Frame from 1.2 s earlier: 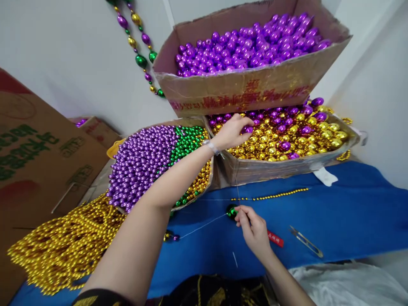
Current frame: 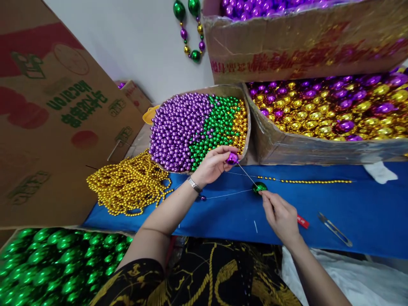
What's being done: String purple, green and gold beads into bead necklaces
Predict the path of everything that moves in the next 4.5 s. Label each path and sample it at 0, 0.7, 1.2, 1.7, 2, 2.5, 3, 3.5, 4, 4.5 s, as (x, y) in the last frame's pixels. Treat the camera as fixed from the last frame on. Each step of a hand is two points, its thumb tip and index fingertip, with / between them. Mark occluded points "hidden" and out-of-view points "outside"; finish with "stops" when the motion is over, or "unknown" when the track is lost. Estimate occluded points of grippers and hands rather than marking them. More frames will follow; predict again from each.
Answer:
long beading needle: (249, 176) (250, 182) (247, 174) (248, 174) (248, 174) (259, 166) (266, 163) (249, 170) (247, 177) (246, 180)
partly strung bead necklace: (201, 197) (195, 194) (192, 194) (194, 194) (197, 196) (198, 193) (203, 192) (201, 196) (190, 184) (191, 184)
large green bead: (259, 189) (258, 188) (254, 191) (253, 187) (255, 188) (264, 187) (270, 184) (259, 187) (258, 187) (252, 188)
medium purple bead: (232, 158) (238, 171) (255, 184) (253, 181) (254, 181) (268, 180) (273, 178) (256, 181) (253, 183) (246, 187)
small green bead: hidden hidden hidden (227, 141) (234, 154) (263, 173) (268, 170) (250, 174) (246, 175) (246, 180)
medium gold bead: hidden hidden hidden hidden hidden hidden (293, 97) (235, 148) (237, 165) (240, 171)
left hand: (232, 153)/(237, 151) (241, 174)/(246, 164) (218, 142)/(220, 138) (225, 141)/(228, 138) (234, 152)/(236, 149) (278, 123)/(284, 116) (294, 103)/(299, 97) (233, 145)/(232, 143) (239, 168)/(238, 158) (241, 180)/(243, 166)
right hand: (263, 198)/(258, 193) (261, 197)/(256, 192) (261, 196)/(257, 191) (260, 194)/(256, 190) (260, 193)/(256, 189) (271, 191)/(266, 189) (277, 189)/(273, 186) (261, 194)/(257, 191) (258, 194)/(254, 190) (247, 195)/(246, 194)

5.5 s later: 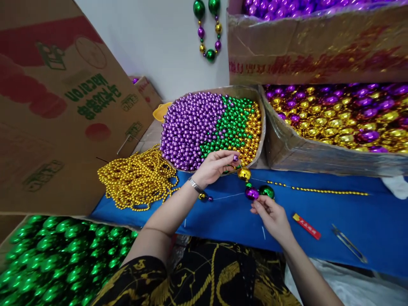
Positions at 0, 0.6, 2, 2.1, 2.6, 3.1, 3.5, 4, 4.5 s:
long beading needle: (246, 180) (246, 182) (250, 185) hidden hidden hidden (361, 137) (351, 133) (353, 161)
partly strung bead necklace: (203, 196) (202, 196) (194, 191) (195, 191) (206, 188) (190, 187) (191, 193) stops
large green bead: (266, 193) (266, 193) (256, 205) (255, 206) (213, 196) (190, 190) stops
medium purple bead: (252, 194) (251, 194) hidden hidden hidden hidden (196, 198) stops
medium gold bead: (244, 175) (243, 175) (242, 209) (252, 210) (271, 215) (219, 198) hidden hidden hidden
small purple bead: (236, 157) (236, 160) hidden hidden (280, 214) (225, 199) hidden hidden hidden
left hand: (235, 157)/(239, 155) (237, 161)/(241, 155) (254, 172)/(246, 174) (238, 171)/(244, 165) (269, 216)/(273, 197) (212, 202)/(215, 194) (274, 195)/(280, 187) (287, 191)/(289, 197) (274, 189)/(267, 193)
right hand: (255, 203)/(252, 203) (255, 203)/(253, 204) (254, 195)/(247, 192) (264, 192)/(257, 191) unknown

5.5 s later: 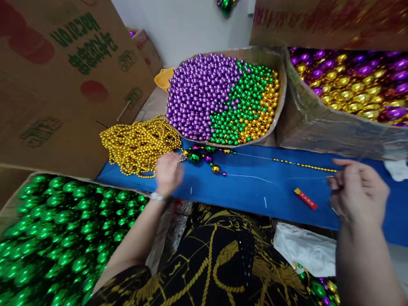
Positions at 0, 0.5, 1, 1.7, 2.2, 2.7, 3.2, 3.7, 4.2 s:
long beading needle: (315, 136) (295, 140) (247, 162) (242, 168) (241, 165) (237, 171) (242, 171) (251, 170) (264, 160)
partly strung bead necklace: (200, 155) (199, 154) (198, 154) (194, 150) (206, 153) (195, 150) (198, 152) (200, 151) (214, 156)
large green bead: hidden hidden (111, 185) (219, 146) (186, 135) (214, 151) (231, 159) (244, 159) (271, 168)
left hand: (180, 167)/(177, 157) (138, 218)/(128, 217) (117, 182)/(116, 175) (216, 142)/(220, 134) (174, 128)/(196, 125) (204, 140)/(221, 145) (232, 164)/(235, 149) (246, 168)/(248, 150) (260, 119)/(262, 117)
right hand: (350, 164)/(337, 164) (288, 164)/(281, 163) (255, 178)/(249, 175) (257, 189)/(251, 182) (258, 185)/(252, 179) (255, 186)/(249, 180) (255, 184)/(250, 178) (260, 182)/(256, 176) (278, 183)/(274, 181)

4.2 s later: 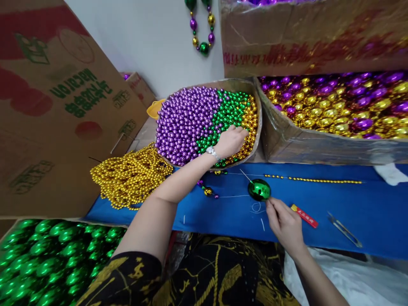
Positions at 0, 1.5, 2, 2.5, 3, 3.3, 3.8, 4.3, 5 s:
long beading needle: (251, 181) (259, 176) (261, 186) (278, 170) (280, 159) (274, 164) (255, 173) (255, 174) (255, 171)
partly strung bead necklace: (201, 182) (191, 177) (191, 179) (212, 190) (218, 187) (216, 187) (190, 177) (189, 177) (201, 180)
large green bead: (259, 190) (265, 184) (259, 187) (263, 192) (268, 194) (267, 195) (261, 202) (260, 208) (260, 208)
small gold bead: hidden (245, 160) (255, 179) hidden hidden hidden hidden hidden hidden
medium purple bead: hidden hidden hidden hidden hidden (269, 128) (245, 147) (248, 157) (260, 180)
left hand: (243, 140)/(245, 138) (246, 159)/(250, 157) (261, 178)/(258, 174) (300, 158)/(293, 162) (293, 109)/(294, 103) (271, 127)/(269, 120) (243, 143)/(246, 140) (252, 161)/(247, 151) (226, 150)/(227, 151)
right hand: (268, 205)/(264, 203) (275, 200)/(270, 196) (268, 199)/(265, 196) (277, 184)/(269, 181) (286, 184)/(276, 179) (281, 191)/(274, 183) (266, 194)/(261, 188) stops

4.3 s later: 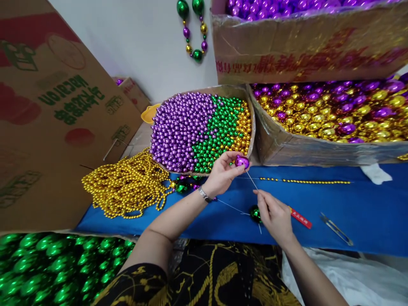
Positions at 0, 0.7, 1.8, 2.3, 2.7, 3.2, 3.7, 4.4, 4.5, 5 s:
long beading needle: (251, 178) (250, 175) (255, 174) (273, 169) (268, 169) (248, 175) (251, 176) (257, 180) (252, 179) (239, 179)
partly strung bead necklace: (186, 184) (197, 186) (186, 181) (216, 193) (211, 194) (184, 183) (186, 184) (189, 184) (189, 184) (200, 190)
medium purple bead: (242, 162) (256, 184) (259, 184) (279, 182) (275, 185) (256, 186) (255, 182) (258, 186) (254, 186) (246, 187)
small green bead: hidden hidden (248, 160) (274, 174) (270, 175) (250, 176) (249, 172) (257, 179) (252, 178) (240, 179)
medium gold bead: hidden hidden hidden hidden (262, 131) (237, 153) (243, 164) (255, 171) (249, 170) (234, 171)
left hand: (247, 167)/(242, 156) (222, 155)/(223, 156) (252, 166)/(249, 152) (286, 125)/(289, 116) (263, 132)/(259, 127) (233, 148)/(238, 149) (243, 165)/(243, 157) (192, 149)/(191, 150) (190, 149)/(190, 149) (220, 154)/(222, 151)
right hand: (259, 198)/(254, 192) (259, 196)/(255, 193) (265, 195)/(260, 194) (285, 193)/(279, 192) (278, 197)/(273, 195) (261, 199)/(256, 196) (261, 194)/(258, 189) (258, 194)/(257, 194) (255, 195)/(254, 195) (251, 197)/(250, 198)

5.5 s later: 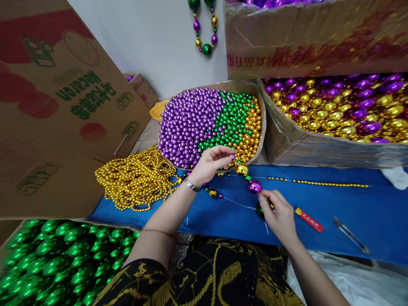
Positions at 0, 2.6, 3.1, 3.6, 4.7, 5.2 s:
long beading needle: (248, 178) (302, 160) (245, 183) (223, 192) (235, 194) (245, 183)
partly strung bead necklace: (207, 187) (198, 188) (192, 188) (189, 188) (187, 186) (186, 184)
medium purple bead: (254, 186) (230, 190) stops
small green bead: (248, 178) (238, 185) (238, 185) (238, 185) hidden hidden
medium gold bead: (242, 170) (246, 187) (246, 187) (246, 187) (246, 187) hidden
small purple bead: (233, 157) (254, 190) (254, 190) (254, 190) (254, 190) hidden
large green bead: hidden hidden (81, 231) hidden (221, 185) (251, 192)
left hand: (234, 158)/(234, 153) (127, 287)/(129, 282) (95, 231)/(87, 224) unknown
right hand: (261, 196)/(258, 196) (293, 187)/(283, 184) (253, 204)/(247, 200) (237, 212)/(230, 205) (246, 209)/(240, 205) (256, 205)/(254, 207)

